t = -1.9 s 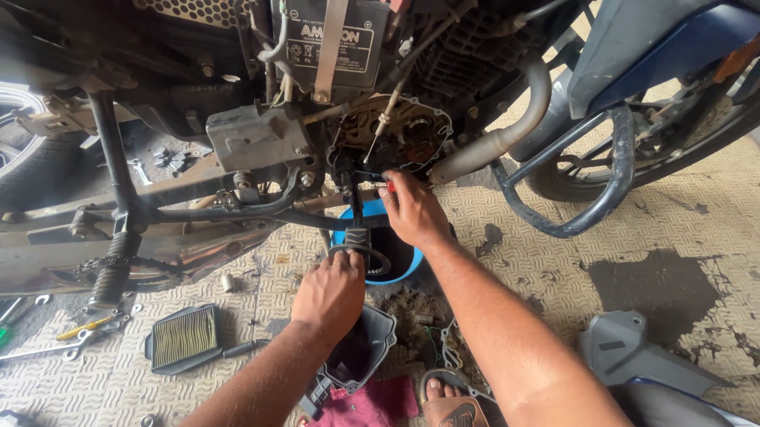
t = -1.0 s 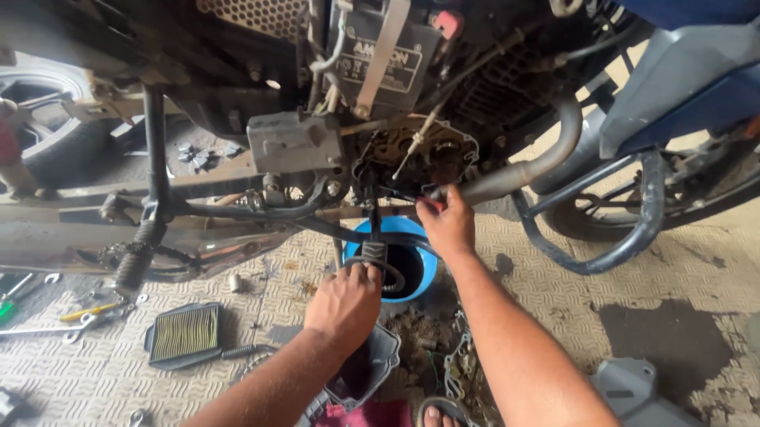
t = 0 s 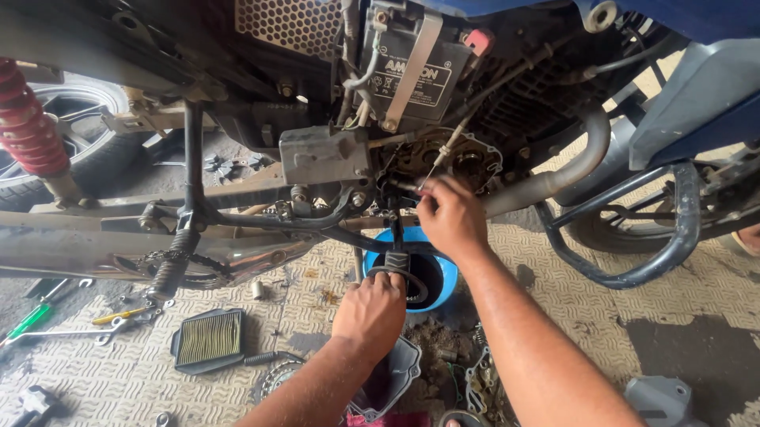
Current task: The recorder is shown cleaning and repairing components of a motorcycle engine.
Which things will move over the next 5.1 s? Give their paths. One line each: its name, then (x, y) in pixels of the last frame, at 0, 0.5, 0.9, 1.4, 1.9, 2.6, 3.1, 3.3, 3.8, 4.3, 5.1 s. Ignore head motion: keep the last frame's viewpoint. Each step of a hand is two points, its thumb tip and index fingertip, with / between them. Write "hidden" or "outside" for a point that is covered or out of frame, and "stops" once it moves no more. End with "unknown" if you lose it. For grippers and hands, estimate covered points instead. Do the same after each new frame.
red-handled pliers: (422, 192) (483, 178) (497, 186) (489, 178) (488, 181) (468, 207) (471, 228) (470, 225) (471, 229) (434, 297) outside
pink cloth rag: (389, 421) (389, 421) (389, 421) (389, 421) (389, 421) (389, 421) (389, 421) (389, 421) (389, 421) (389, 421) outside
left hand: (389, 300)/(387, 287) (382, 298)/(382, 285) (379, 295)/(380, 283) (382, 294)/(383, 283) (384, 297)/(384, 283) (386, 291)/(384, 277) (385, 293)/(383, 280) (385, 293)/(383, 280) (384, 294)/(383, 277) (382, 339)/(383, 289) outside
right hand: (424, 195)/(421, 184) (473, 181)/(475, 174) (486, 187)/(491, 180) (478, 185)/(482, 182) (477, 188)/(485, 181) (477, 179)/(464, 183) (478, 182)/(469, 185) (495, 178)/(467, 185) (488, 178)/(483, 183) (413, 254)/(419, 262) (414, 406)/(422, 401)

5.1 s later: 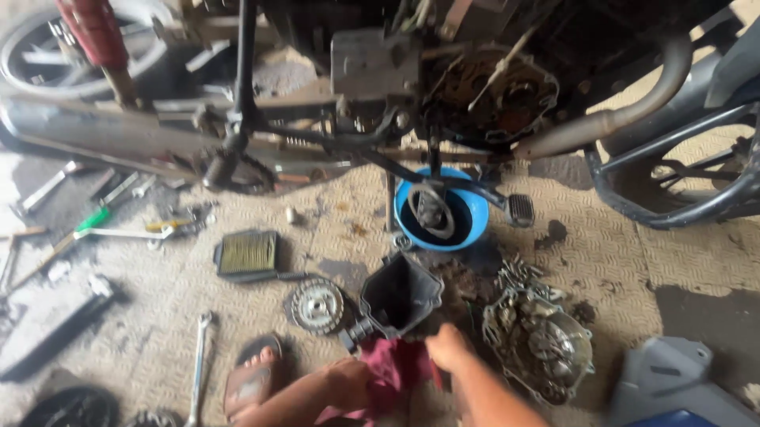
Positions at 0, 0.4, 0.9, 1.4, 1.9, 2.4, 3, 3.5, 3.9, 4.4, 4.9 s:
pink cloth rag: (386, 374) (408, 358) (470, 313) (328, 294) (129, 368) (185, 305) (135, 224) (266, 177) (56, 181) (93, 213) (209, 209)
black plastic air filter housing: (399, 297) (399, 297) (405, 292) (359, 288) (296, 303) (279, 308) (303, 287) (334, 259) (308, 278) (307, 290) (263, 294)
left hand: (370, 393)/(373, 389) (414, 332)/(419, 319) (398, 340)/(404, 318) (343, 259)/(348, 270) (268, 230)/(297, 258) (281, 223)/(301, 245) (288, 204)/(308, 230) (308, 200)/(314, 233) (264, 178)/(309, 227) (279, 183)/(301, 226) (233, 186)/(288, 233)
right hand: (429, 336)/(437, 333) (417, 296)/(393, 330) (491, 267)/(475, 271) (348, 287)/(358, 266) (310, 275)/(313, 229) (305, 273)/(315, 228) (332, 232)/(338, 212) (369, 195)/(376, 172) (308, 249)/(311, 211) (301, 254)/(300, 224) (267, 284)/(270, 254)

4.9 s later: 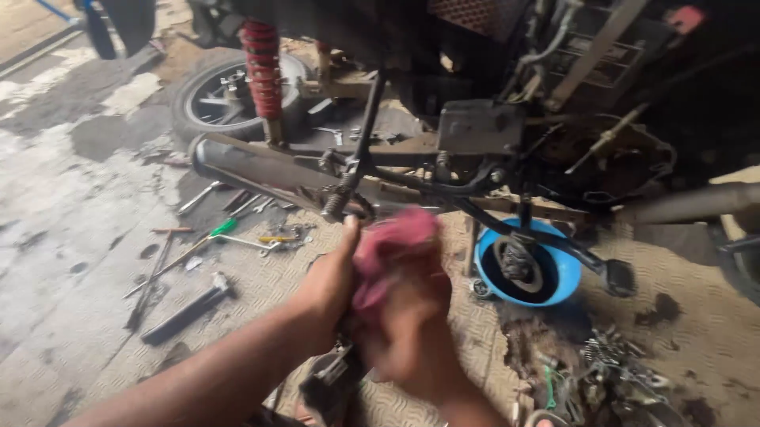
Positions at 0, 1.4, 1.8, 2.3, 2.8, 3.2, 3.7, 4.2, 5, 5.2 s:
pink cloth rag: (392, 255) (490, 250) (368, 267) (363, 322) (340, 316) (356, 306) (367, 315) (379, 363) (366, 361) (353, 353)
black plastic air filter housing: (356, 320) (406, 284) (384, 274) (351, 219) (352, 209) (355, 211) (349, 216) (350, 229) (372, 219) (361, 220)
left hand: (354, 224)/(388, 271) (364, 230)/(382, 248) (361, 250)/(377, 240) (307, 195)/(321, 197) (312, 190)/(326, 193) (322, 204)/(336, 216) (310, 204)/(325, 206) (295, 214)/(318, 211) (313, 210)/(339, 216) (318, 219)/(336, 228)
right hand: (369, 313)/(374, 287) (478, 272)/(454, 257) (370, 330)/(362, 301) (424, 333)/(406, 315) (355, 361)/(342, 315) (352, 352)/(334, 337) (364, 308)/(374, 286) (389, 303)/(373, 294) (364, 313)/(327, 315) (353, 333)/(338, 322)

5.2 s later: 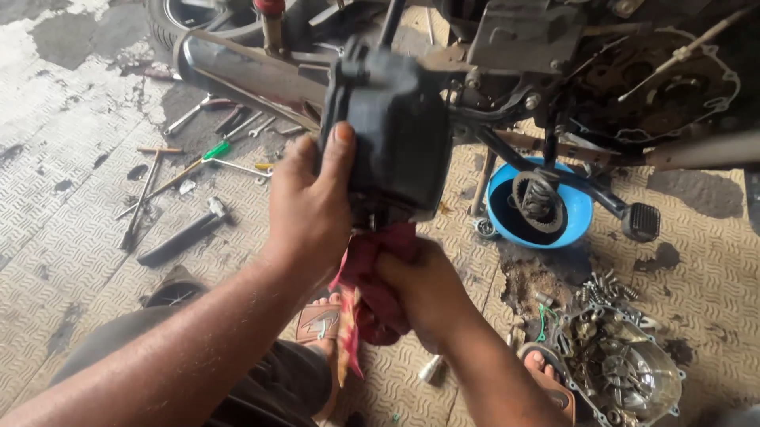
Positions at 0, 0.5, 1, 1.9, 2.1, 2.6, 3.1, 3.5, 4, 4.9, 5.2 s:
pink cloth rag: (374, 282) (481, 255) (461, 246) (427, 261) (406, 256) (391, 253) (345, 314) (352, 295) (491, 236) (380, 309) (491, 253)
black plastic air filter housing: (389, 136) (359, 161) (391, 214) (355, 176) (310, 146) (273, 136) (321, 149) (337, 155) (338, 151) (420, 226) (437, 224)
left hand: (341, 131)/(359, 146) (278, 103)/(323, 120) (328, 151)/(347, 177) (253, 96)/(303, 98) (198, 98)/(274, 92) (155, 95)/(236, 78) (210, 79)/(295, 81) (215, 83)/(284, 87) (221, 75)/(321, 84) (380, 212)/(384, 189) (415, 230)/(389, 182)
right hand: (376, 261)/(357, 250) (450, 235)/(443, 259) (444, 238)/(451, 221) (416, 268)/(408, 271) (412, 268)/(407, 242) (385, 263)/(366, 248) (360, 301)/(337, 282) (368, 290)/(355, 276) (433, 200)/(400, 219) (378, 288)/(368, 278) (423, 284)/(428, 234)

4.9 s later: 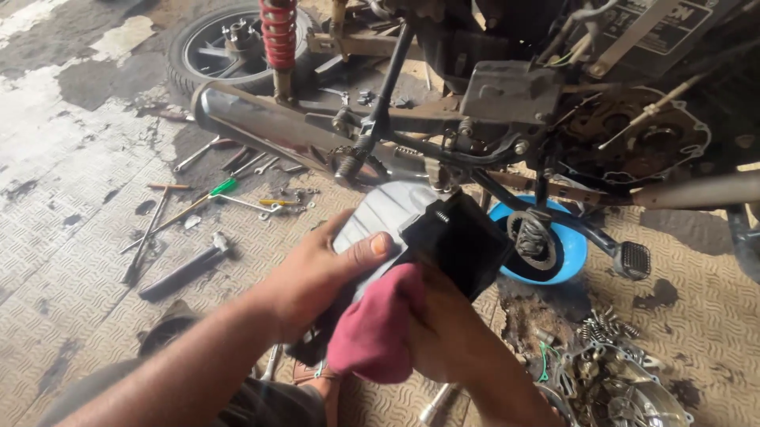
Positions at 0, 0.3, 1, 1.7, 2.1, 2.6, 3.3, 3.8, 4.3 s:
pink cloth rag: (378, 326) (481, 276) (470, 303) (386, 312) (403, 345) (406, 355) (410, 353) (398, 379) (397, 378)
black plastic air filter housing: (416, 249) (431, 248) (403, 213) (419, 237) (442, 257) (436, 257) (449, 271) (438, 302) (442, 308)
left hand: (380, 236)/(383, 215) (411, 252)/(388, 209) (353, 174)/(361, 171) (385, 202)/(376, 186) (428, 233)/(403, 223) (403, 210)/(397, 205) (437, 239)/(422, 231) (447, 280)/(409, 243) (450, 292)/(410, 245)
right hand: (376, 306)/(367, 297) (418, 304)/(423, 257) (494, 297)/(471, 279) (392, 310)/(391, 299) (396, 299)/(404, 274) (409, 323)/(411, 283) (395, 301)/(400, 269) (385, 318)/(387, 277) (418, 288)/(401, 279)

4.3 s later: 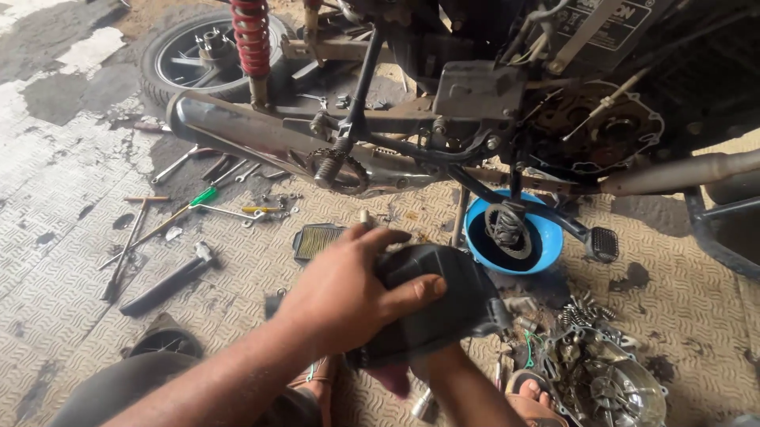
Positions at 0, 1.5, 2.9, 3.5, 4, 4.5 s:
pink cloth rag: (392, 377) (341, 362) (353, 347) (361, 358) (361, 310) (365, 374)
black plastic air filter housing: (430, 302) (390, 274) (385, 259) (401, 273) (362, 231) (409, 298)
left hand: (437, 285)/(396, 244) (377, 290)/(366, 220) (381, 238)/(382, 204) (397, 264)/(393, 234) (349, 207)/(349, 198) (405, 291)/(398, 240)
right hand: (408, 287)/(391, 279) (367, 324)/(365, 302) (357, 298)/(344, 291) (347, 331)/(351, 349) (371, 287)/(352, 275) (349, 321)/(337, 320)

